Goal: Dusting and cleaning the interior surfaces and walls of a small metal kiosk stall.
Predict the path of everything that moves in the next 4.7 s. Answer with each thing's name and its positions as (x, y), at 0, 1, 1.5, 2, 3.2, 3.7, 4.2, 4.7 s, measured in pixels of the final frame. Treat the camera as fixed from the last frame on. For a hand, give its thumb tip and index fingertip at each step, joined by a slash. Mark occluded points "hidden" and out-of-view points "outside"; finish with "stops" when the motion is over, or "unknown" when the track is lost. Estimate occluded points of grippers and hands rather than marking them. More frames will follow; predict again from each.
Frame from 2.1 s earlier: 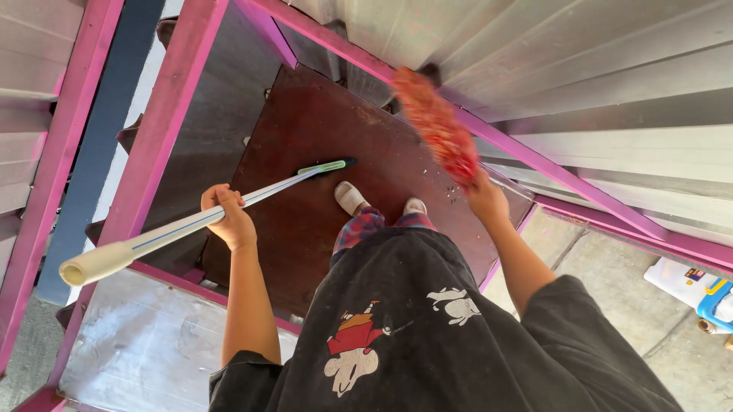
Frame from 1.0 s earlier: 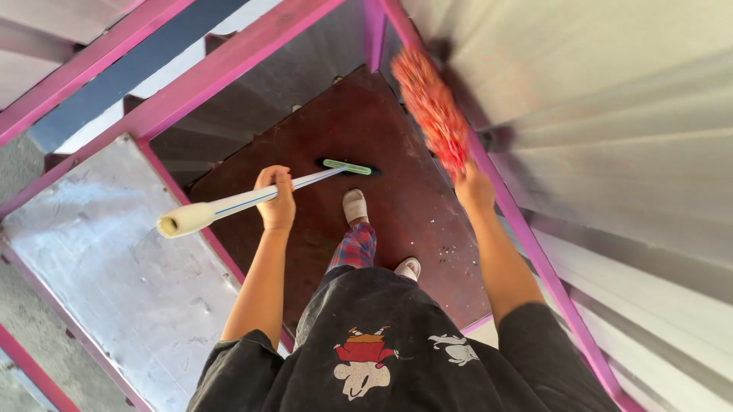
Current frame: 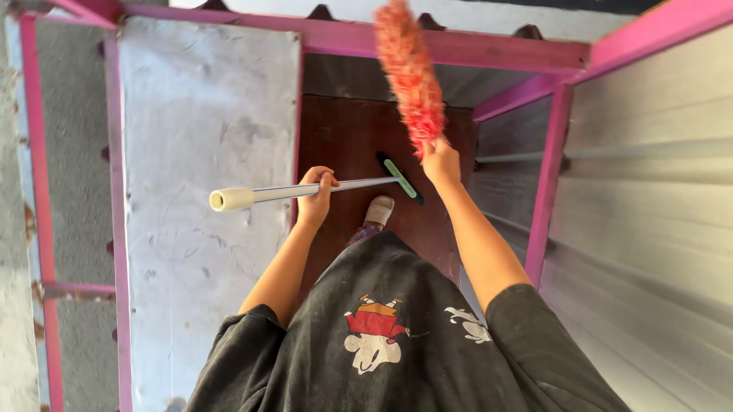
red-orange fluffy duster: (413, 82) (303, 177) (274, 256) (268, 352) (257, 292) (211, 225) (206, 205) (276, 344)
white-handled broom with green head: (314, 189) (310, 246) (302, 367) outside (270, 357) (280, 335) (283, 335) (291, 370)
left hand: (328, 174)/(332, 173) (320, 226)/(321, 224) (297, 355)/(294, 351) outside (268, 336)/(270, 330) (274, 315)/(277, 311) (274, 313)/(278, 309) (275, 352)/(278, 346)
right hand: (420, 143)/(426, 135) (369, 192)/(368, 177) (338, 243)/(326, 233) (324, 314)/(310, 307) (299, 241)/(284, 240) (258, 179)/(243, 172) (257, 162)/(242, 158) (293, 274)/(276, 281)

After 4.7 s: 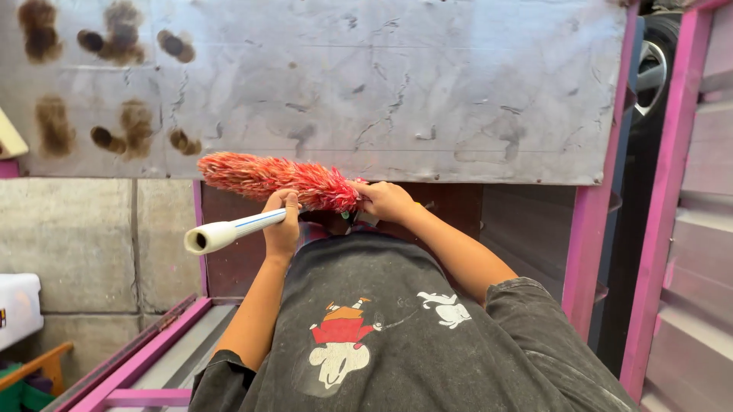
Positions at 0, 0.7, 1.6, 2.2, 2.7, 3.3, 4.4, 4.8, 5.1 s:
red-orange fluffy duster: (286, 183) (244, 191) (178, 64) (134, 89) (56, 25) (118, 123) (72, 97) (122, 35) (111, 47)
white-handled broom with green head: (275, 216) (199, 245) (82, 286) (59, 304) (54, 274) (48, 258) (5, 268) (2, 272) (8, 259)
left hand: (293, 196)/(296, 196) (197, 222)/(203, 220) (77, 266)/(86, 262) (50, 288)/(59, 284) (47, 255)/(55, 250) (40, 233)/(51, 229) (4, 245)/(15, 241) (2, 247)/(14, 244) (12, 236)/(25, 233)
right hand: (365, 196)/(355, 177) (324, 206)/(315, 191) (210, 128)/(206, 115) (198, 110)/(202, 102) (112, 66)/(114, 55) (192, 120)/(183, 106) (146, 125)/(148, 110) (175, 99)/(180, 88) (174, 107)/(167, 80)

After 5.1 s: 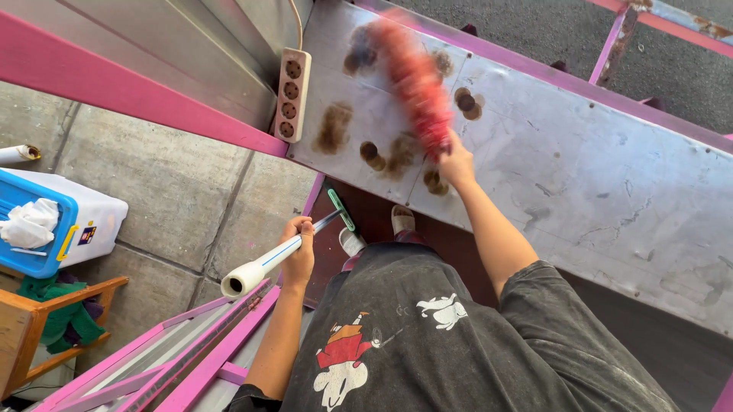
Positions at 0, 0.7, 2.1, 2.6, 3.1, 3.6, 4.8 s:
red-orange fluffy duster: (416, 87) (374, 95) hidden outside (328, 134) (362, 89) outside
white-handled broom with green head: (295, 241) (320, 249) (288, 233) (302, 272) (305, 249) (310, 267) (313, 272)
left hand: (309, 224)/(311, 222) (327, 227)/(329, 225) (297, 208)/(303, 206) (306, 247)/(310, 243) (310, 223)/(314, 222) (311, 239)/(315, 237) (304, 251)/(309, 245)
right hand: (437, 151)/(442, 128) (408, 150)/(409, 132) unknown

